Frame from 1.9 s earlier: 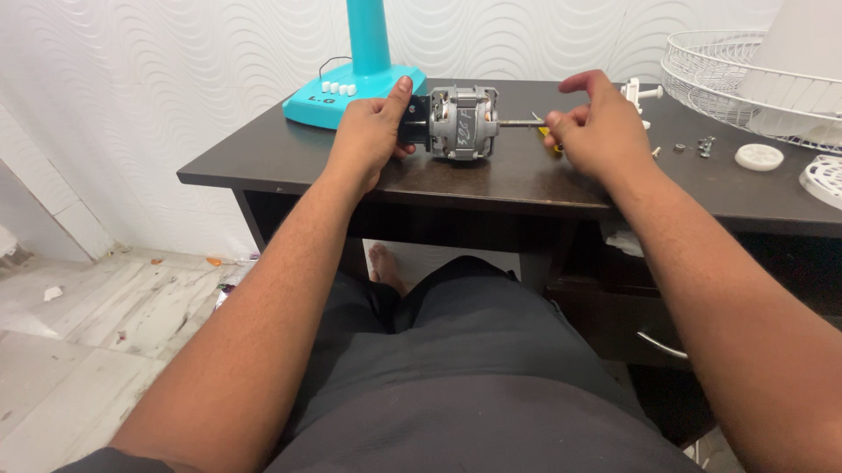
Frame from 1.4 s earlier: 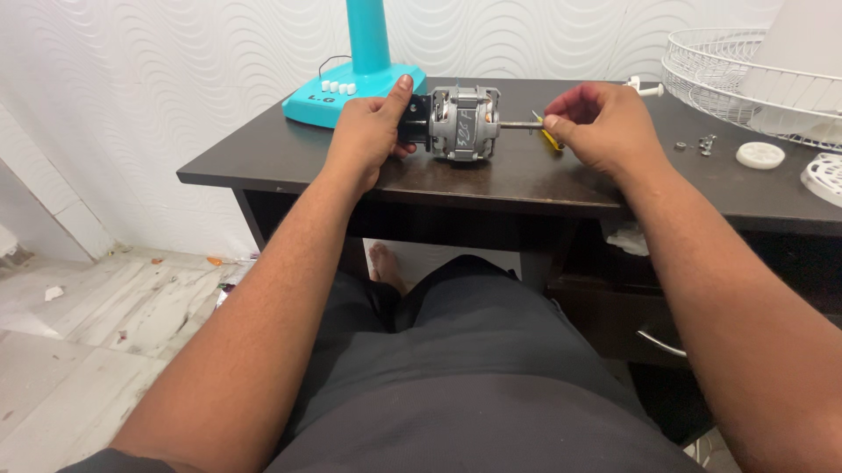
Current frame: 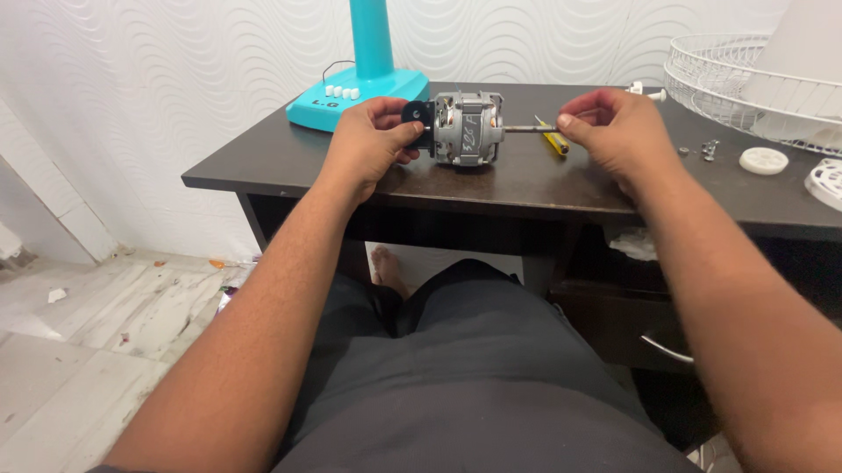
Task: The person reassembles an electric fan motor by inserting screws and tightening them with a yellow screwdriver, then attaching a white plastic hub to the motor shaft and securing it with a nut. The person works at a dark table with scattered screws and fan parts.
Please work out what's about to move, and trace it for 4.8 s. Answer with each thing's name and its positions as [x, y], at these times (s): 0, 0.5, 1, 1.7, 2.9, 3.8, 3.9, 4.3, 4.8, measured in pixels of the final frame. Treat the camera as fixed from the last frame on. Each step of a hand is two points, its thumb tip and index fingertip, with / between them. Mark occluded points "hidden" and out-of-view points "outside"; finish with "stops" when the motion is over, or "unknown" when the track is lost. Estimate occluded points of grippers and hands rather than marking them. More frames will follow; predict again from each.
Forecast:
black gearbox cover with white knob: [642, 93] [642, 93] [642, 93] [642, 93] hidden hidden hidden [455, 93] [446, 129]
left hand: [420, 125]/[416, 110] [418, 126]/[416, 111] [417, 124]/[417, 112] [418, 124]/[417, 111] [420, 107]/[416, 106] [417, 97]/[418, 110] [401, 91]/[413, 112] [374, 108]/[399, 107] [432, 127]/[431, 112]
right hand: [559, 120]/[567, 120] [560, 118]/[562, 141] [556, 127]/[555, 145] [575, 99]/[573, 143] [658, 107]/[617, 90] unknown

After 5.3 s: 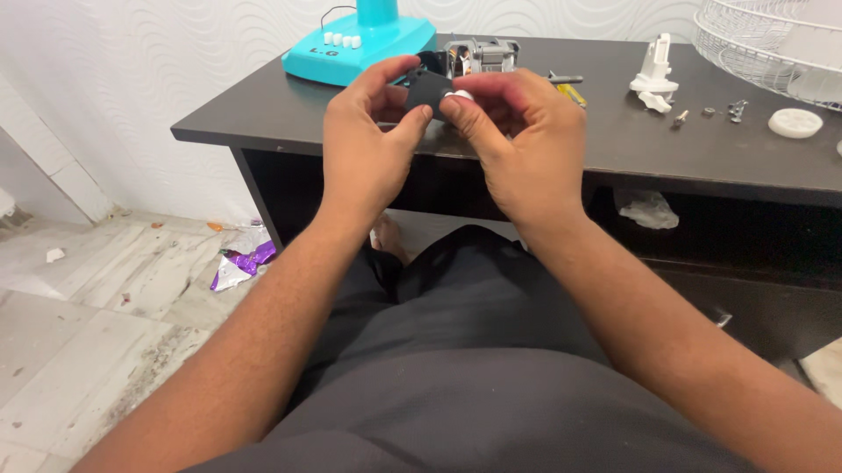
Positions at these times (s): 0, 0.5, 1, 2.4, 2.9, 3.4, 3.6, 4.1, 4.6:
black gearbox cover with white knob: [430, 92] [428, 101] [433, 88] [421, 84] [423, 73] [431, 77] stops
left hand: [425, 106]/[414, 66] [423, 109]/[416, 88] [422, 98]/[417, 94] [434, 110]/[436, 40] [420, 95]/[407, 43] [422, 111]/[414, 90] [414, 100]/[402, 87] [429, 63]/[428, 51] [414, 85]/[418, 53]
right hand: [448, 103]/[457, 89] [441, 103]/[434, 88] [445, 98]/[439, 85] [417, 122]/[433, 106] [417, 81]/[427, 80] [435, 85]/[447, 88] [440, 87]/[449, 90] [432, 110]/[443, 110] [423, 126]/[436, 123]

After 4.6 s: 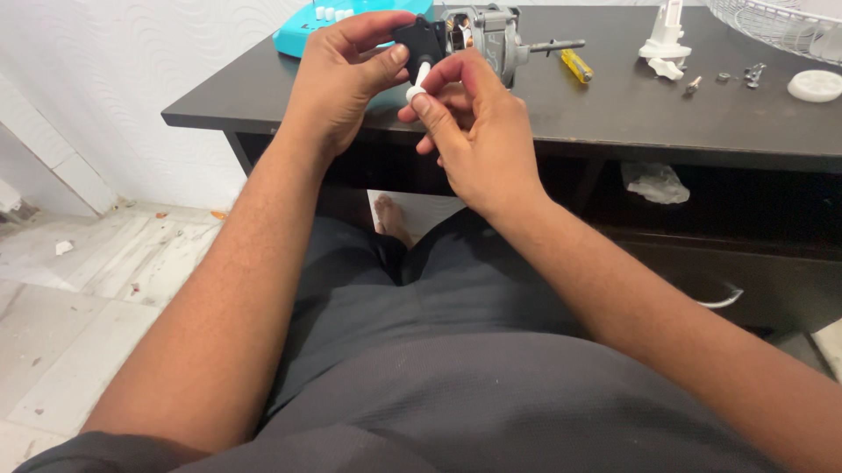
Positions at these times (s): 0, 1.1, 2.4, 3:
silver fan motor: [482, 38] [482, 38] [471, 54] [470, 22]
left hand: [406, 55]/[410, 20] [385, 21]/[397, 48] [407, 46]/[398, 46] [428, 66]/[414, 8]
right hand: [416, 97]/[429, 94] [423, 88]/[433, 81] [460, 19]/outside [443, 34]/outside

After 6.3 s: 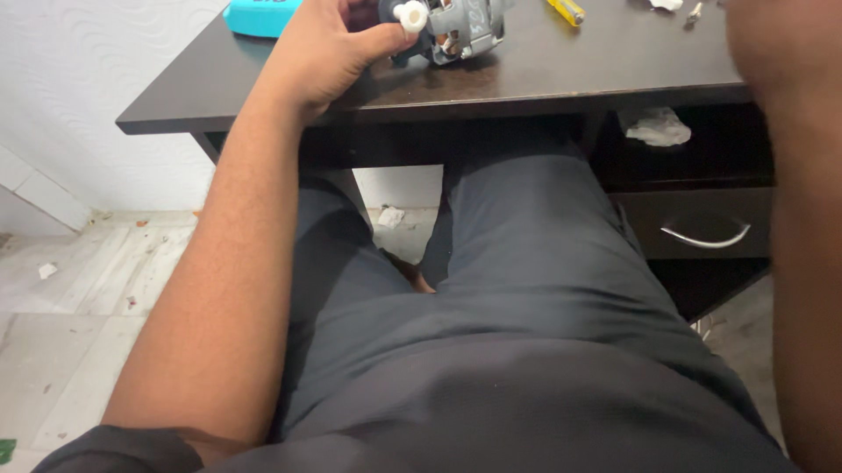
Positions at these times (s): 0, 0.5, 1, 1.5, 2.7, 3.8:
silver fan motor: [464, 26] [455, 10] outside outside outside outside
black gearbox cover with white knob: [408, 21] [407, 7] outside stops
left hand: [404, 38]/[400, 14] [413, 29]/[403, 8] [416, 12]/outside [403, 7]/outside [399, 7]/outside [402, 8]/outside

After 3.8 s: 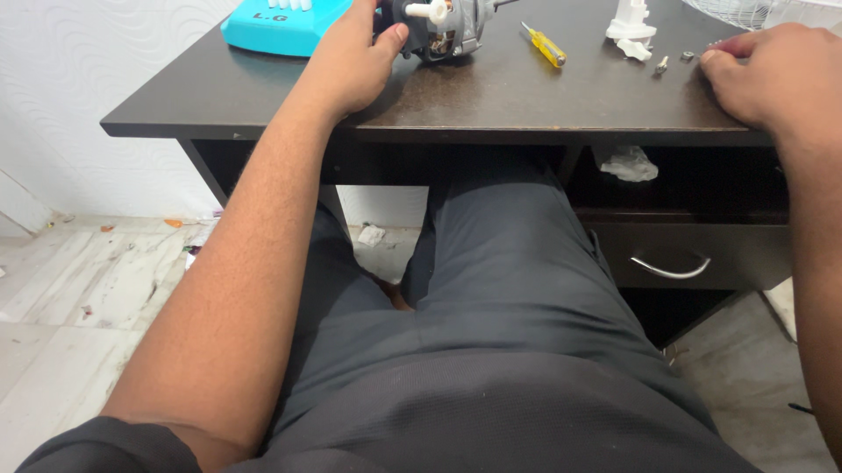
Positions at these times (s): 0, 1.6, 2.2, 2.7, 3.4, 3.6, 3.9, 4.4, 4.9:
small metal screw: hidden hidden [767, 17] [643, 6] outside outside hidden hidden hidden
left hand: [402, 30]/outside [426, 41]/[408, 5] [413, 39]/outside [406, 37]/[395, 8] [396, 24]/outside [394, 26]/outside [399, 29]/outside [401, 29]/outside [404, 31]/outside
right hand: [707, 57]/[725, 51] [777, 43]/[776, 29] [773, 39]/[770, 21] unknown

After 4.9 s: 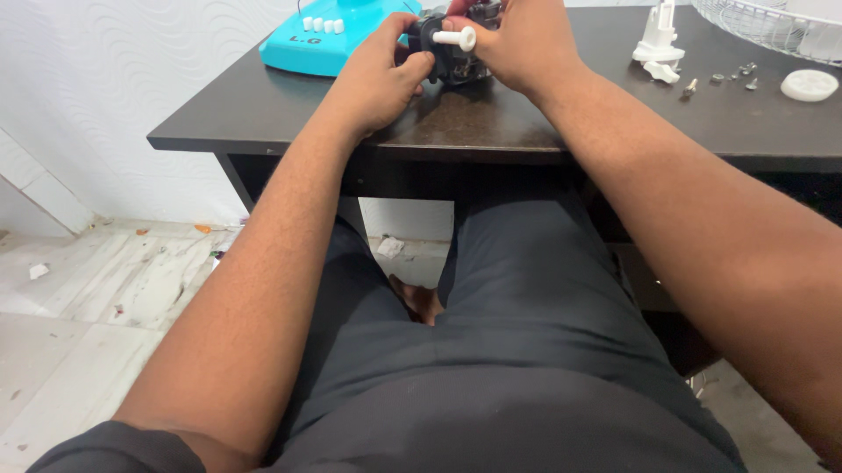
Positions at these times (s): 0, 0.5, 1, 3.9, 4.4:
left hand: [430, 58]/[423, 27] [430, 59]/[424, 27] [431, 59]/[425, 28] [435, 66]/[425, 55] [434, 66]/[422, 65]

